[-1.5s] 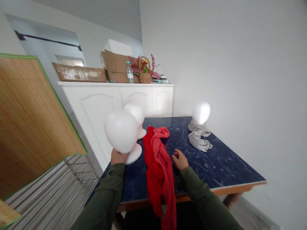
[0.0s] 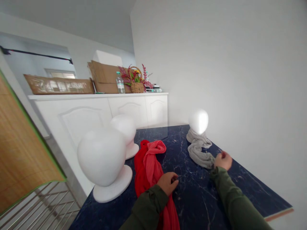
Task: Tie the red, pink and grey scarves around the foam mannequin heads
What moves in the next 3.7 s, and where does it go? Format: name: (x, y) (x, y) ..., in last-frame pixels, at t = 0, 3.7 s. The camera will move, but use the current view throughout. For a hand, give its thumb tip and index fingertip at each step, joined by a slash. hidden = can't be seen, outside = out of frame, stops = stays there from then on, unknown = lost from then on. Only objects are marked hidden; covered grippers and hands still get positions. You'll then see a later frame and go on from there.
white foam mannequin head: (199, 122) (186, 144)
grey scarf: (199, 150) (186, 189)
left hand: (177, 181)/(179, 177) (160, 167)/(161, 164)
right hand: (219, 154)/(220, 151) (191, 160)/(188, 159)

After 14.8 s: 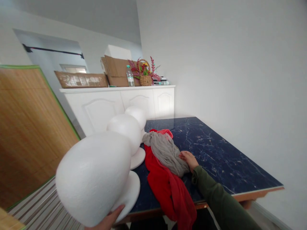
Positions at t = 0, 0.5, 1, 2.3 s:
white foam mannequin head: (97, 180) (157, 174) (215, 139) (198, 152)
grey scarf: (166, 152) (166, 152) (166, 152) (160, 143)
right hand: (182, 152)/(181, 153) (176, 212)/(178, 184) (206, 160)/(210, 149) (181, 105)/(177, 111)

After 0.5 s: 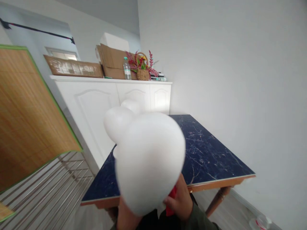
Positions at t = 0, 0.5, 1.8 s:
white foam mannequin head: (150, 163) (204, 135) (187, 143)
grey scarf: (160, 144) (160, 144) (155, 134)
right hand: (165, 193)/(168, 171) (194, 153)/(199, 143) (175, 101)/(172, 106)

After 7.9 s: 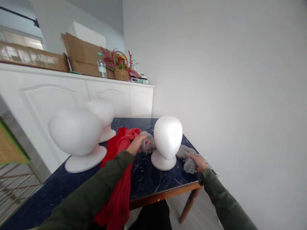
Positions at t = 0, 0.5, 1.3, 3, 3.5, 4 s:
white foam mannequin head: (167, 140) (167, 140) (167, 140) hidden (169, 116) (170, 116)
grey scarf: (184, 153) (172, 172) (160, 179) hidden (167, 138) (165, 136)
left hand: (147, 137)/(148, 140) (167, 187)/(171, 187) unknown

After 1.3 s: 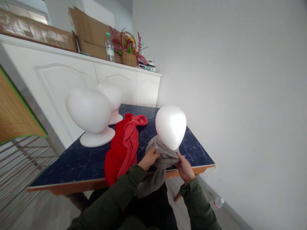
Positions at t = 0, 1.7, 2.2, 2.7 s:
white foam mannequin head: (171, 128) hidden (175, 106) (175, 106)
grey scarf: (162, 160) hidden (170, 127) (169, 125)

